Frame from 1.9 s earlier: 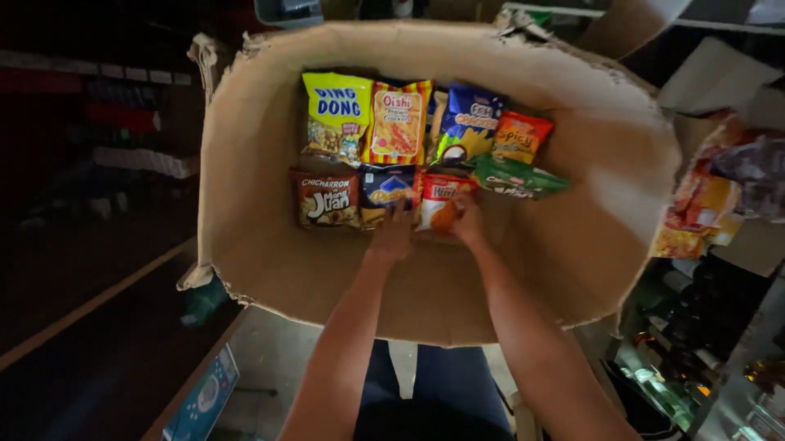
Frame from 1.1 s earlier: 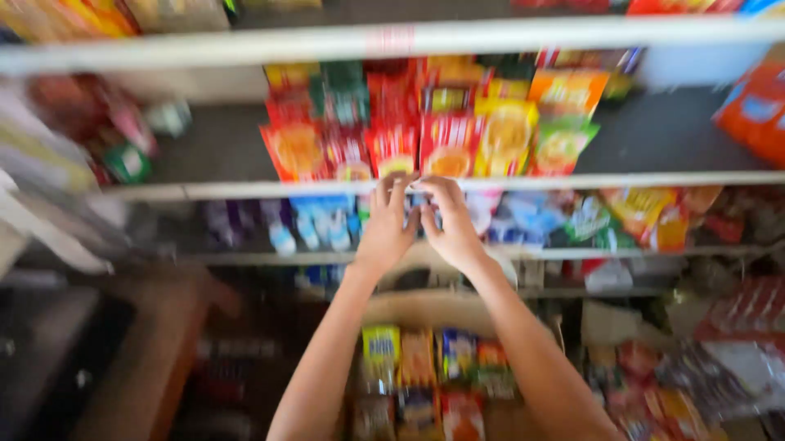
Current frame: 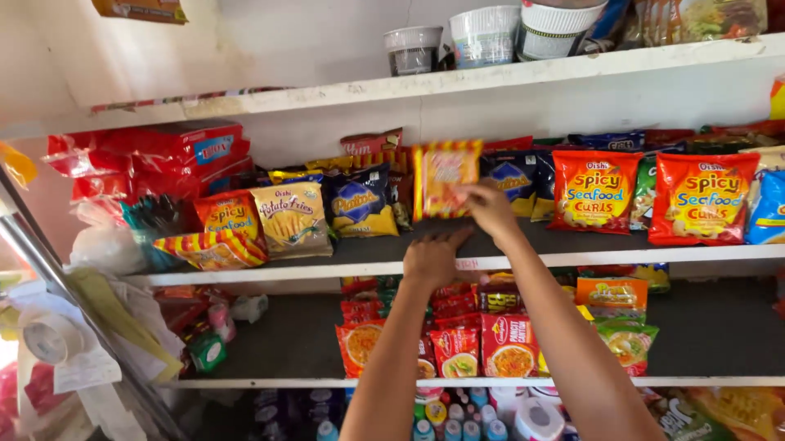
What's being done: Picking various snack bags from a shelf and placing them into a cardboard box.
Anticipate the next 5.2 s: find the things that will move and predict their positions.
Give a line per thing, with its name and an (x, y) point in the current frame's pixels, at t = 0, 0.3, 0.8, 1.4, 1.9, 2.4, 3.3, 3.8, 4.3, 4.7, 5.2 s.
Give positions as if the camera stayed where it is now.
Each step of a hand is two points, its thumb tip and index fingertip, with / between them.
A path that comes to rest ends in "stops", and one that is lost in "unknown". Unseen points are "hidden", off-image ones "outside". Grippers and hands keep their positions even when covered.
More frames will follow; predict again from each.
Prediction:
striped Oishi prawn crackers bag: (445, 180) (505, 247) outside outside stops
green Mang Juan chicharron bag: outside outside outside outside outside (514, 425) outside stops
dark blue Piattos bag: (509, 181) (509, 181) (509, 181) (509, 181) (509, 181) (509, 181) (509, 181) (509, 181) (461, 194) (441, 204) (447, 279)
left hand: (485, 287)/(465, 228) (457, 277)/(454, 237) outside outside outside outside/(499, 436) (461, 440)/(458, 399) (420, 270)/(421, 234) (439, 247)/(426, 232) (438, 236)/(413, 201) (446, 304)/(420, 269)
right hand: (459, 195)/(454, 188) (526, 286)/(530, 279) outside outside outside outside/(504, 425) (467, 438)/(465, 407) (424, 266)/(422, 236) (452, 214)/(459, 165) (438, 217)/(443, 173) (452, 297)/(474, 264)

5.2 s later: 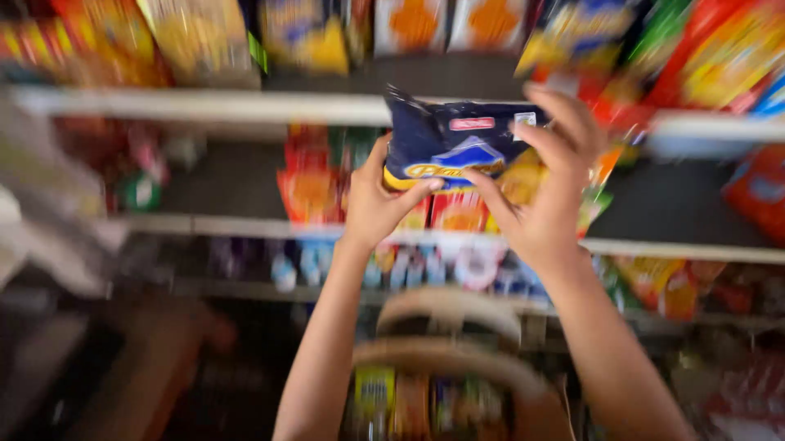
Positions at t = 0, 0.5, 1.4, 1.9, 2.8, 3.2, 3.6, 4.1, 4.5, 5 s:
dark blue Piattos bag: (456, 147) (416, 364) (372, 347) hidden hidden hidden (370, 314) stops
red Spicy Seafood Curls bag: (589, 104) hidden hidden hidden outside (455, 312) (428, 352) (418, 323) (431, 411) (431, 411)
left hand: (440, 182)/(410, 134) (403, 394)/(395, 385) (394, 395)/(389, 392) (434, 322)/(436, 291) (530, 214)/(482, 149) (428, 321)/(421, 308) (417, 395)/(408, 381) (409, 372)/(405, 350) (403, 367)/(399, 342) (481, 285)/(488, 252)
right hand: (455, 174)/(499, 129) (421, 374)/(432, 353) (391, 349)/(388, 342) (441, 321)/(438, 302) (634, 149)/(638, 124) (458, 320)/(461, 293) (439, 368)/(439, 358) (439, 341)/(454, 336) (427, 351)/(426, 342) (489, 279)/(486, 264)

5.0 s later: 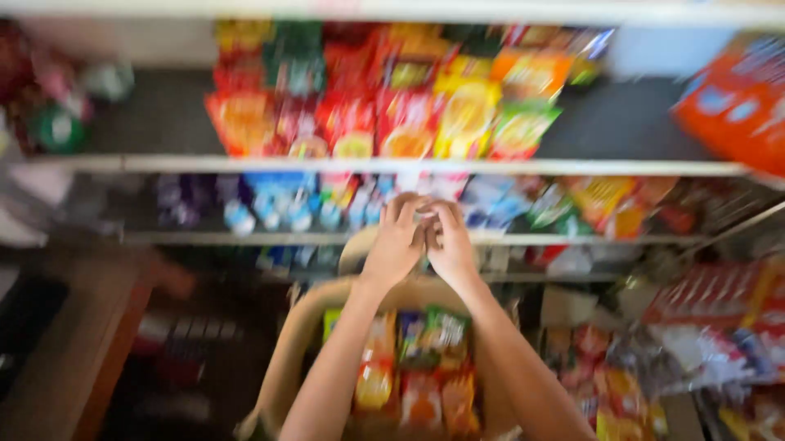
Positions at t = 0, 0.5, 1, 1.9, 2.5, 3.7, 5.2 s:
dark blue Piattos bag: outside outside outside (398, 296) (404, 294) stops
red Spicy Seafood Curls bag: outside outside outside hidden hidden hidden (510, 61)
left hand: (419, 234)/(425, 198) (513, 49)/(494, 28) (501, 54)/(487, 41) (396, 314)/(380, 288) (364, 305)/(365, 282) (451, 199)/(432, 155) (473, 95)/(437, 69)
right hand: (429, 228)/(425, 212) outside outside (393, 293)/(406, 255) (412, 290)/(415, 287) (460, 193)/(459, 171) (602, 87)/(641, 43)

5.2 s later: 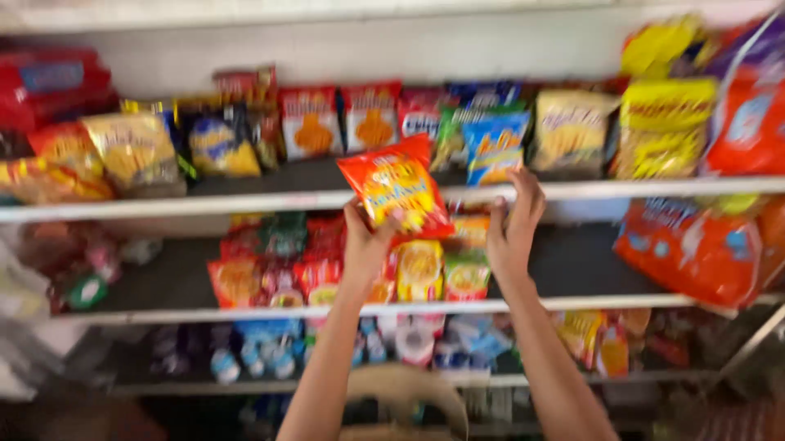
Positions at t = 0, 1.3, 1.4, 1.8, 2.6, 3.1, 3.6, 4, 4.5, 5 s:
red Spicy Seafood Curls bag: (396, 191) (437, 395) (438, 395) outside stops
light blue Mr. Chips bag: (494, 147) hidden hidden hidden (465, 140) (425, 211) (350, 424) (346, 402) (323, 399) hidden
left hand: (397, 212)/(372, 195) (394, 432)/(394, 414) (393, 432)/(392, 413) (398, 378)/(390, 346) (472, 185)/(473, 160) (414, 241)/(415, 237) outside/(333, 437) outside/(314, 427) outside/(303, 411) (313, 370)/(307, 338)
right hand: (491, 201)/(505, 172) (430, 415)/(416, 397) (428, 415)/(416, 396) (412, 370)/(403, 351) (482, 216)/(496, 168) (484, 251)/(501, 218) (359, 426)/(369, 403) (345, 409)/(355, 398) (328, 401)/(335, 383) (319, 371)/(313, 346)

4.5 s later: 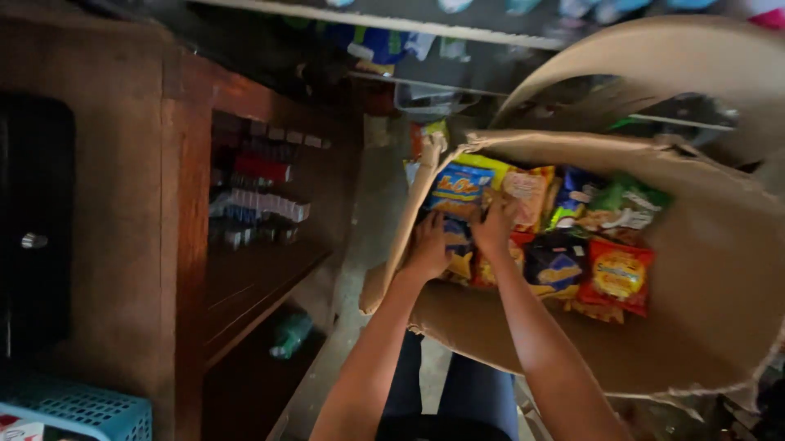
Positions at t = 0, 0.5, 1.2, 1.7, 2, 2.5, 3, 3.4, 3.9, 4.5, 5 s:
green Mang Juan chicharron bag: hidden hidden hidden hidden hidden hidden (595, 220) (536, 205) (519, 183) (620, 357) (620, 357)
left hand: (449, 252)/(439, 211) (539, 223)/(547, 161) unknown
right hand: (477, 207)/(492, 186) (561, 233)/(571, 191) unknown

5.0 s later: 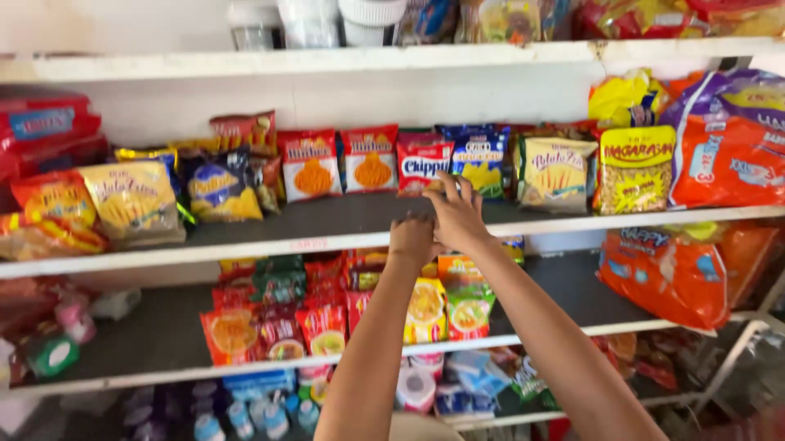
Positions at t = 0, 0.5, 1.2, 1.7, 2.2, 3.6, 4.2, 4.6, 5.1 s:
red Chippy bag: (424, 162) (413, 169) (420, 347) outside (397, 434) hidden hidden hidden hidden
red and white Rinbee bag: (369, 158) (369, 158) (369, 158) (369, 158) (369, 158) (369, 158) (369, 158) (375, 171) (371, 198)
left hand: (437, 249)/(432, 223) (452, 262)/(434, 216) (413, 375)/(405, 338) outside outside (345, 215)/(332, 193) (355, 220)/(326, 182) (354, 216)/(319, 170) (350, 204)/(316, 157)
right hand: (436, 224)/(425, 193) (418, 183)/(412, 162) (434, 351)/(430, 325) outside/(427, 434) outside/(409, 435) (370, 207)/(374, 156) (378, 174)/(366, 113) (352, 181)/(354, 139) (324, 158)/(329, 131)

